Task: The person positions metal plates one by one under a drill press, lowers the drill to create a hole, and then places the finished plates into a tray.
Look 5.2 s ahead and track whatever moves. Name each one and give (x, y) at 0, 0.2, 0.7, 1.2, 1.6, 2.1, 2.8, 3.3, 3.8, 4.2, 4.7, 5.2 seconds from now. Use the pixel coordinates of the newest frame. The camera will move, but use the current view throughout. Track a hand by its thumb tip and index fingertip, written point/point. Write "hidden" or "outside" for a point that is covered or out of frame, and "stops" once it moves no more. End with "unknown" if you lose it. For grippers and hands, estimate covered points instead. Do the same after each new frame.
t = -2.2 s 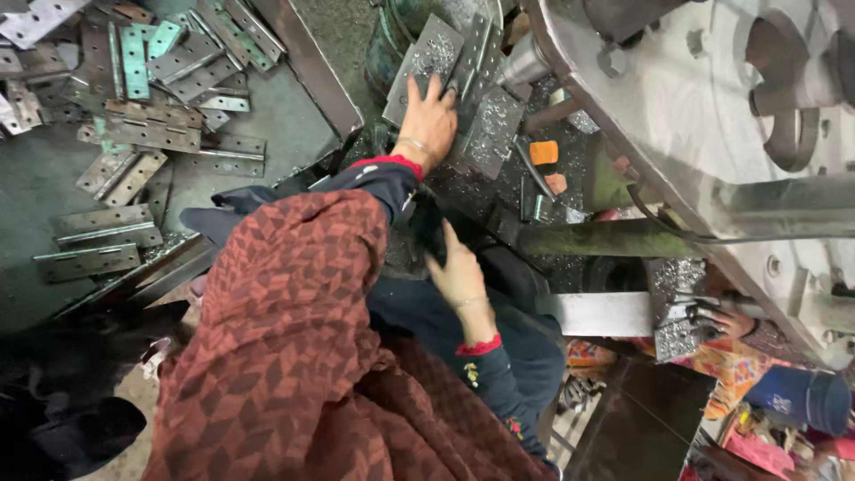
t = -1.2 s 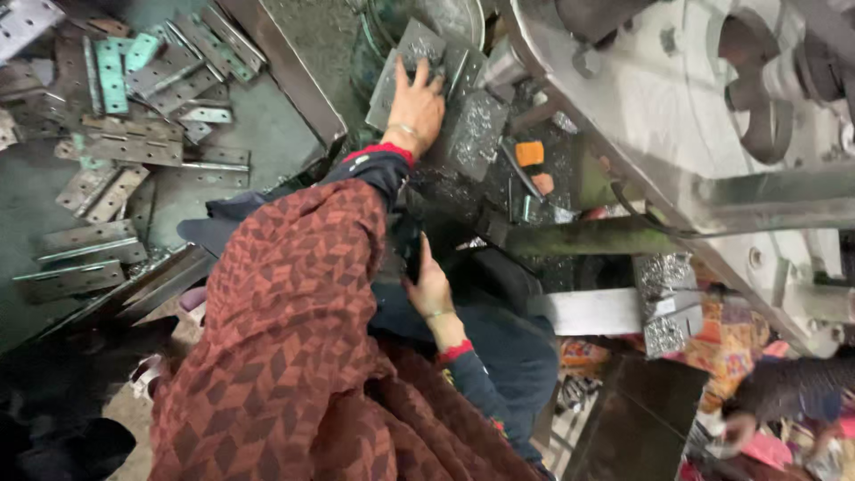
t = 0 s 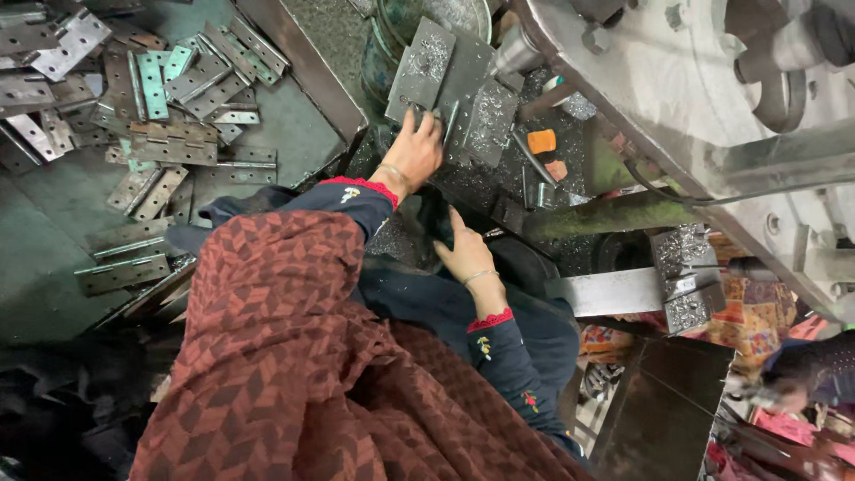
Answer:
steel hinge plate: (450, 123) (446, 131) (490, 146) (456, 124) (450, 105) (449, 102) (453, 87) (458, 75) (458, 66) (441, 60) hidden hidden
steel hinge plate: (131, 243) (131, 243) (131, 243) (131, 243) (131, 243) (131, 243) (131, 243) (131, 243) (131, 243) (131, 243) (131, 243) (170, 234)
black cloth-wrapped drill press lever: (436, 214) (434, 214) (439, 221) (439, 221) (432, 229) (435, 220) (421, 233) (420, 235) (427, 225) (426, 224) (442, 223) (442, 223)
left hand: (429, 157)/(429, 140) (431, 163)/(432, 143) (469, 128)/(463, 121) (444, 154)/(438, 136) (442, 136)/(436, 124) (444, 141)/(435, 131) (444, 121)/(440, 112) (447, 108)/(443, 99) (446, 115)/(444, 100) (441, 111)/(437, 95) (196, 217)/(181, 188) (143, 239)/(144, 212)
right hand: (434, 246)/(452, 204) (435, 245)/(451, 205) (494, 166)/(516, 143) (454, 182)/(458, 148) (433, 267)/(451, 219) (437, 249)/(453, 206) (418, 258)/(439, 220) (415, 260)/(438, 222) (432, 254)/(446, 210) (431, 247)/(444, 210) (446, 238)/(456, 206) (446, 239)/(456, 205)

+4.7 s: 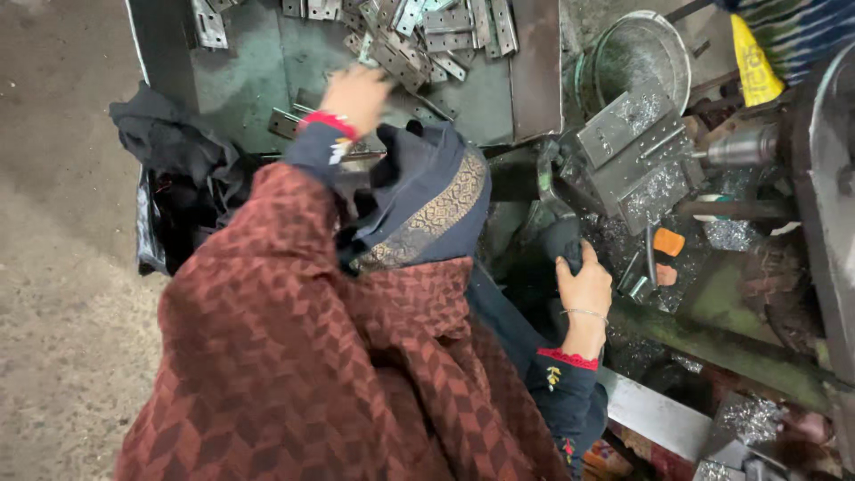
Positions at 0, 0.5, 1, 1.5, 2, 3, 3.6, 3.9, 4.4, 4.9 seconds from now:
steel hinge plate: (310, 107) (342, 114) (552, 117) (666, 136) (652, 143) (676, 128) (657, 136) (657, 133) (658, 135) (613, 176)
black cloth-wrapped drill press lever: (564, 244) (564, 244) (565, 242) (576, 233) (577, 236) (543, 245) (541, 242) (559, 230) (542, 244) (561, 237)
left hand: (381, 112)/(388, 83) (329, 103)/(344, 84) (552, 88)/(588, 67) (626, 182)/(626, 168) (600, 196)/(607, 186) (623, 169)/(621, 161) (628, 155)/(626, 148) (629, 149)/(628, 142) (630, 149)/(631, 141) (577, 198)/(576, 189)
right hand: (559, 258)/(584, 238) (559, 260)/(584, 238) (559, 259)/(585, 240) (559, 256)/(586, 237) (561, 256)/(588, 237) (520, 278)/(558, 249) (515, 270)/(558, 244) (538, 264)/(576, 236) (519, 261)/(562, 240) (541, 266)/(574, 240)

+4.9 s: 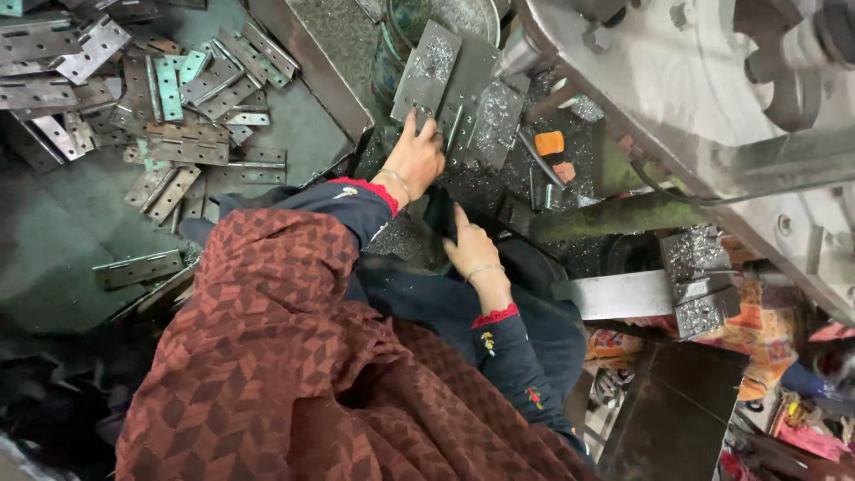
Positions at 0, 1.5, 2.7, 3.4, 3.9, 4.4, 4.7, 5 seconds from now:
steel hinge plate: (453, 130) (458, 111) (468, 78) (467, 65) (467, 60) (464, 57) hidden hidden
black cloth-wrapped drill press lever: (441, 211) (448, 204) (442, 211) (430, 226) (434, 210) (435, 212) (440, 216) (447, 210)
left hand: (433, 168)/(430, 161) (444, 143)/(442, 129) (452, 109)/(450, 101) (453, 93)/(450, 88) (453, 100)/(450, 91) (448, 92)/(444, 83) (302, 121)/(301, 89) (155, 242)/(148, 225)
right hand: (445, 243)/(459, 203) (462, 178)/(469, 154) (447, 241)/(459, 200) (430, 258)/(445, 212) (442, 241)/(454, 197) (442, 242)/(456, 197) (444, 234)/(455, 203) (451, 228)/(462, 195)

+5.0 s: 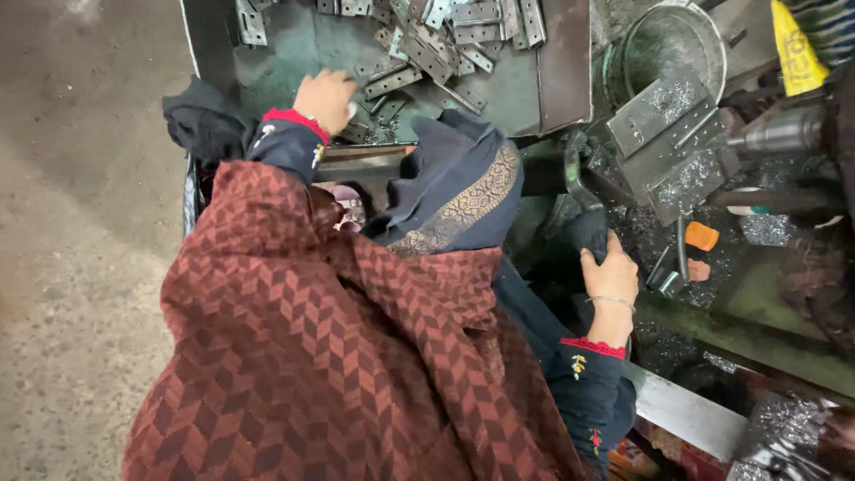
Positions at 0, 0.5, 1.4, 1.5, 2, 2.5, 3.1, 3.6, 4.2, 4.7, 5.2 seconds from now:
dark steel hinge plate: (350, 130) (347, 121) (426, 67) (550, 52) (712, 123) (708, 126) (709, 123) (709, 117) stops
black cloth-wrapped drill press lever: (589, 234) (588, 232) (584, 233) (582, 231) (587, 225) (589, 228) (570, 236) (563, 233) (567, 233) (554, 235) (556, 237)
left hand: (348, 108)/(353, 91) (324, 120)/(341, 105) (390, 39)/(405, 19) (497, 56)/(527, 25) (630, 167)/(635, 153) (627, 187)/(623, 166) (632, 169)/(632, 159) (630, 175)/(632, 159) (637, 170)/(636, 157) (635, 168)/(635, 155) (643, 163)/(643, 155)
right hand: (583, 250)/(610, 229) (582, 250)/(611, 230) (573, 253)/(601, 234) (573, 250)/(604, 232) (573, 249)/(606, 230) (576, 249)/(608, 228) (551, 263)/(593, 236) (548, 255)/(589, 233) (552, 255)/(594, 234) (536, 259)/(579, 239) (540, 264)/(578, 239)

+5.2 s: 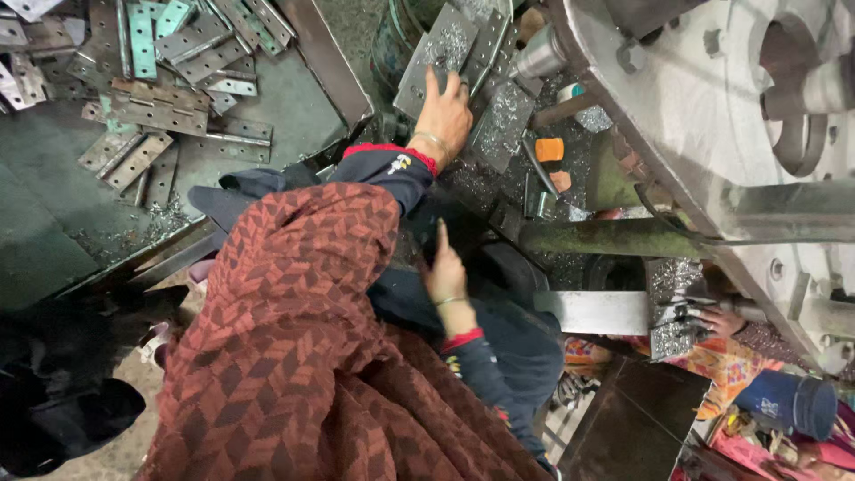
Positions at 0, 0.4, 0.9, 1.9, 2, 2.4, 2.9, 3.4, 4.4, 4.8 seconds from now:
dark steel hinge plate: (490, 51) (480, 74) (477, 63) (449, 112) (440, 125) (442, 134) (468, 150) (450, 130) (461, 95) (460, 82)
black cloth-wrapped drill press lever: (425, 231) (430, 222) (431, 209) (422, 218) (425, 215) (427, 221) (435, 231) (435, 231) (420, 227) (422, 227)
left hand: (462, 121)/(459, 110) (461, 106)/(459, 96) (455, 114)/(452, 102) (427, 161)/(420, 146) (417, 163)/(411, 156) (415, 160)/(422, 144) (434, 139)/(430, 129) (423, 144)/(428, 128) (442, 127)/(438, 118) (443, 114)/(438, 107)
right hand: (425, 264)/(446, 222) (434, 251)/(454, 209) (435, 249)/(456, 205) (423, 254)/(445, 211) (425, 252)/(447, 209) (426, 255)/(447, 215) (464, 192)/(500, 162) (446, 186)/(444, 158) (421, 262)/(439, 221) (424, 262)/(443, 220)

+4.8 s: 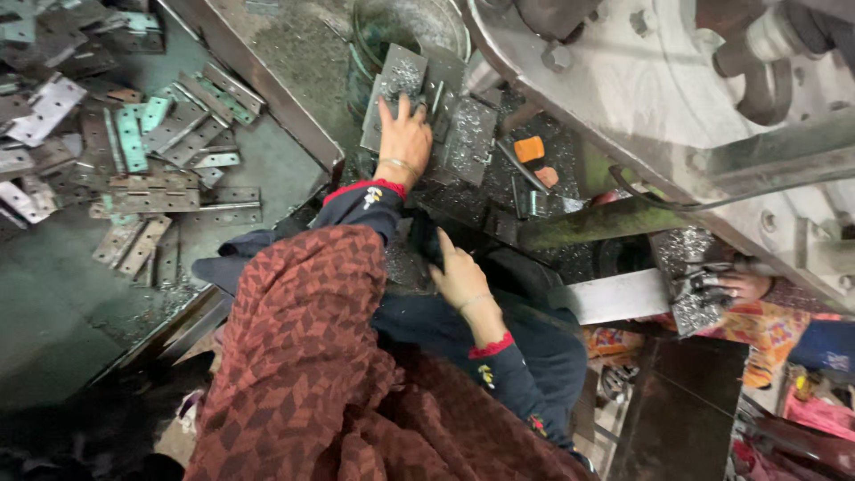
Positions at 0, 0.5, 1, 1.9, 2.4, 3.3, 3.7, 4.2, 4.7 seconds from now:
dark steel hinge plate: (436, 102) (442, 96) (445, 74) hidden hidden hidden hidden hidden hidden
brownish steel hinge plate: (131, 242) (131, 242) (131, 242) (131, 242) (124, 250) (443, 87) (443, 88) (445, 81) (448, 69)
left hand: (425, 132)/(420, 128) (429, 138)/(424, 125) (434, 125)/(432, 114) (151, 246)/(130, 229) (139, 252)/(97, 244) (425, 169)/(416, 156) (430, 152)/(424, 143) (429, 148)/(425, 138) (433, 135)/(429, 126)

